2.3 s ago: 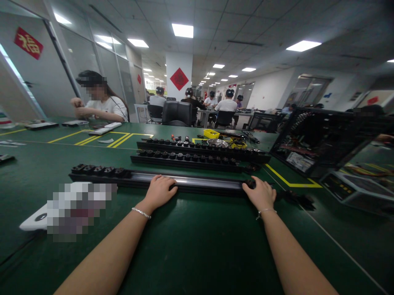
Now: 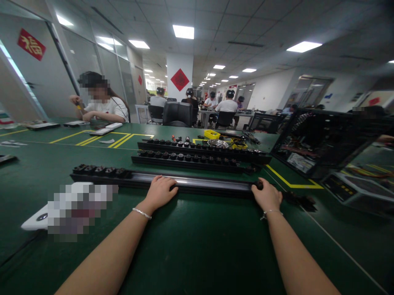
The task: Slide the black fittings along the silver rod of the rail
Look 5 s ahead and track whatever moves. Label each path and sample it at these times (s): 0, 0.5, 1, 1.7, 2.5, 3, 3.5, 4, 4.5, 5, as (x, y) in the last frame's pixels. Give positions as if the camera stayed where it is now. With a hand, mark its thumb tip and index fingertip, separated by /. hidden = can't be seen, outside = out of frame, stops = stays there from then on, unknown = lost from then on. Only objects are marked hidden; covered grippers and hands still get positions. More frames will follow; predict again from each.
small black fitting: (259, 185) (262, 185) (263, 185) (266, 186) (271, 186) (272, 186) (275, 188) (276, 187) (276, 187) (280, 188)
right hand: (254, 185)/(258, 180) (257, 185)/(261, 180) (259, 185)/(262, 180) (261, 186)/(265, 181) (263, 186)/(273, 182) (263, 186)/(274, 182) (266, 186)/(274, 183) (267, 186)/(275, 183) (268, 186)/(275, 183) (272, 187)/(280, 184)

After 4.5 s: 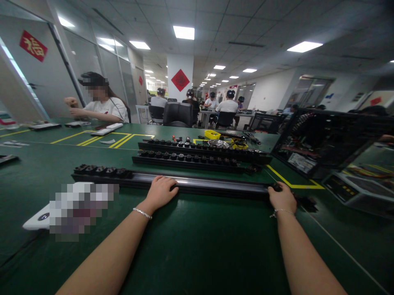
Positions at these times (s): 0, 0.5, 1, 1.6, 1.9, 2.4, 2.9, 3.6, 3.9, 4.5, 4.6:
small black fitting: (277, 188) (281, 188) (283, 188) (285, 189) (286, 189) (290, 191) (293, 189) (296, 191) (292, 190) (285, 188) (285, 188)
left hand: (178, 187)/(177, 186) (177, 188)/(177, 186) (177, 187)/(177, 186) (178, 187)/(177, 186) (177, 187)/(177, 186) (177, 188)/(177, 185) (177, 188)/(177, 186) (170, 178)/(170, 174) (143, 173)/(132, 165) (138, 175)/(131, 169) (138, 176)/(132, 169)
right hand: (269, 186)/(276, 183) (272, 187)/(281, 184) (274, 187)/(283, 185) (277, 187)/(289, 185) (279, 188)/(290, 186) (282, 188)/(294, 187) (285, 189)/(291, 185) (288, 190)/(291, 185) (288, 188)/(289, 184) (257, 185)/(255, 181) (257, 186)/(255, 180)

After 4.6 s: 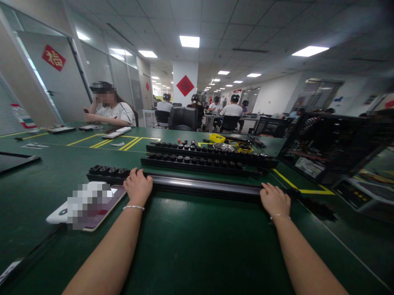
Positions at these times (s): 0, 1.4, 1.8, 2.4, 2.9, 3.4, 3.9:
small black fitting: (139, 174) (143, 174) (144, 174) (145, 174) (146, 174) (148, 175) (149, 175)
left hand: (147, 176)/(142, 171) (153, 178)/(149, 172) (153, 179)/(150, 173) (156, 180)/(150, 173) (156, 181)/(151, 174) (156, 181)/(154, 175) (156, 181)/(154, 176)

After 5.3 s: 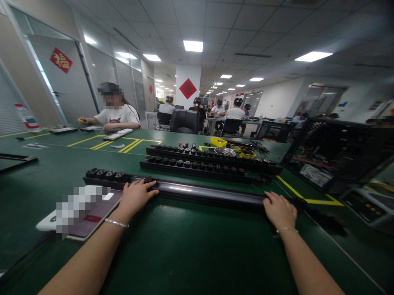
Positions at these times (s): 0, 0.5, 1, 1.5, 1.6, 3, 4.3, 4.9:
right hand: (267, 197)/(265, 193) (267, 198)/(265, 193) (267, 197)/(265, 193) (267, 198)/(265, 193) (267, 198)/(265, 193) (257, 196)/(256, 192) stops

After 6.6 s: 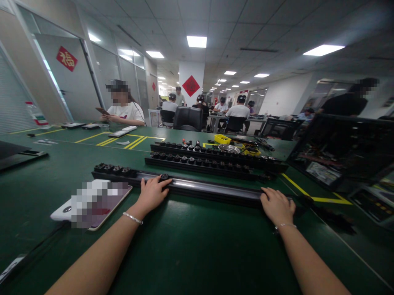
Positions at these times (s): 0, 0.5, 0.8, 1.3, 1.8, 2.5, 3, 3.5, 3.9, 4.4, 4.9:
small black fitting: (164, 177) (165, 177) (165, 177) (166, 178) (165, 178) (166, 178) (168, 178) (170, 178) (170, 178) (172, 178) (173, 179)

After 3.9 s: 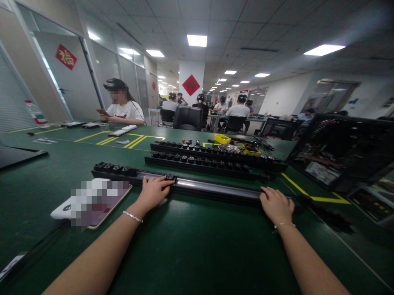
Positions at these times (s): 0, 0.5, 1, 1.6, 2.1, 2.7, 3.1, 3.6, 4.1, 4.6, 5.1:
small black fitting: (170, 177) (171, 178) (173, 178) (174, 180) (176, 180) (177, 180) (178, 180) (178, 180) (180, 180) (182, 181) (184, 181)

